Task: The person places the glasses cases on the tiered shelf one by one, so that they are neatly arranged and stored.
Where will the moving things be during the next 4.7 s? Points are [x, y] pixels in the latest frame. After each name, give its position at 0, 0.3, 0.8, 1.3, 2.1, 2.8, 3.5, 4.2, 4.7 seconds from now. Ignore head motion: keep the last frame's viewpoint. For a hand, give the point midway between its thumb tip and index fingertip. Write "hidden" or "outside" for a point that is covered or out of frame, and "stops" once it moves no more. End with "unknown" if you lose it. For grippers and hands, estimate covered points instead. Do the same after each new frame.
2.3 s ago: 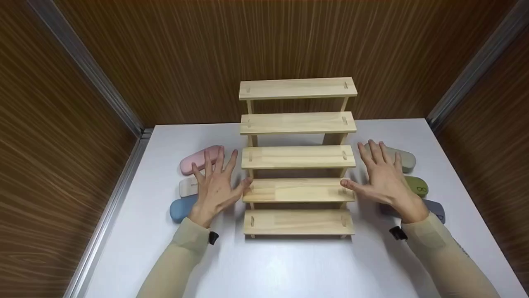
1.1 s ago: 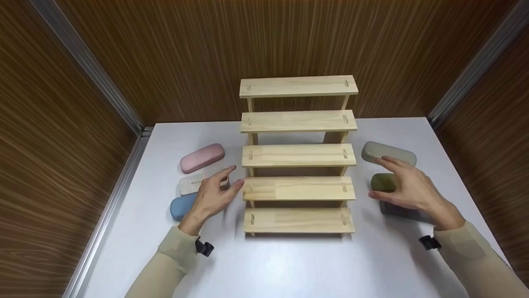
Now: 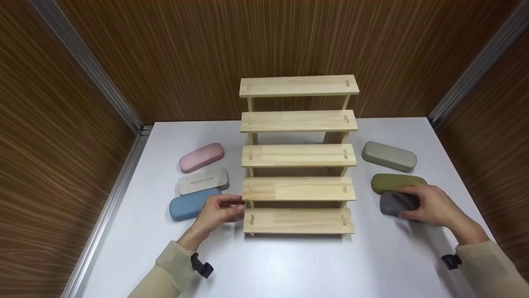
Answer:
dark gray-blue glasses case: [411, 207] [411, 207] [410, 207] [409, 207] [407, 206] [407, 188] [400, 162] [376, 138] [352, 125]
left hand: [249, 201] [250, 207] [251, 212] stops
right hand: [400, 201] [403, 204] [407, 206] [409, 206] [411, 205] [410, 189] [405, 165] [381, 141] [358, 127]

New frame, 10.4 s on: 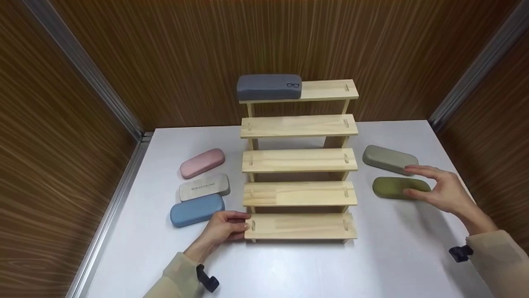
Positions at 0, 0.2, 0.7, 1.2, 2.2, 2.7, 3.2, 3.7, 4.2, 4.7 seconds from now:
olive green glasses case: [402, 188] [402, 188] [401, 188] [399, 185] [394, 186] [401, 169] [408, 151] [411, 133] [407, 120] [391, 102]

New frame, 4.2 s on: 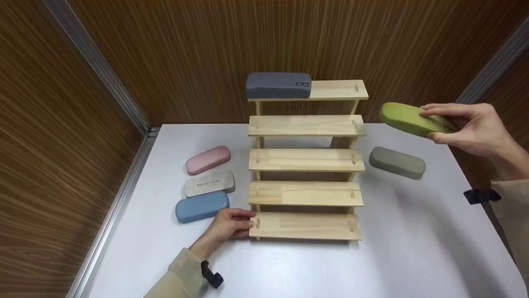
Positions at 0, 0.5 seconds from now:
olive green glasses case: [417, 122] [402, 104]
right hand: [432, 124] [418, 108]

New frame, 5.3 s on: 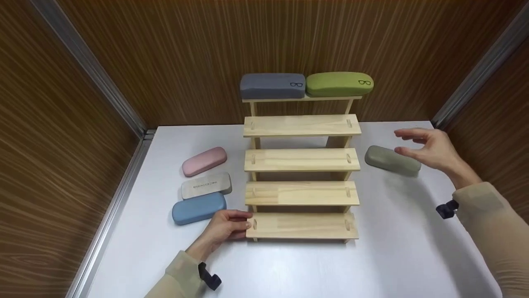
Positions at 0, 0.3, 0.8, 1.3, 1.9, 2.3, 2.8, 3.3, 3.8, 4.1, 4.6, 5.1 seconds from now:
pale sage glasses case: [393, 161] [393, 161] [393, 160] [392, 160] [390, 160] [389, 161] [390, 162] [396, 158] [400, 151] [403, 148] [402, 137] [385, 129]
right hand: [399, 141] [402, 151] [403, 159] [399, 161] [398, 161] [398, 162] [399, 163] [404, 160] [410, 154] [414, 152] [416, 140] [397, 133]

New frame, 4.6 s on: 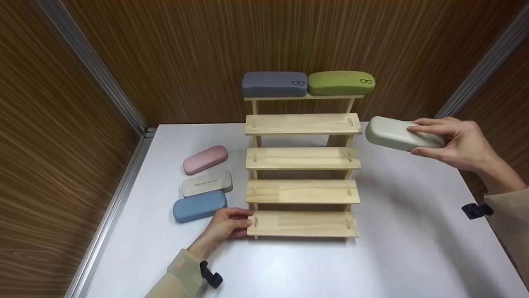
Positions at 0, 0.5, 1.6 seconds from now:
pale sage glasses case: [403, 136] [386, 128] [345, 120]
right hand: [417, 139] [398, 132] [356, 121]

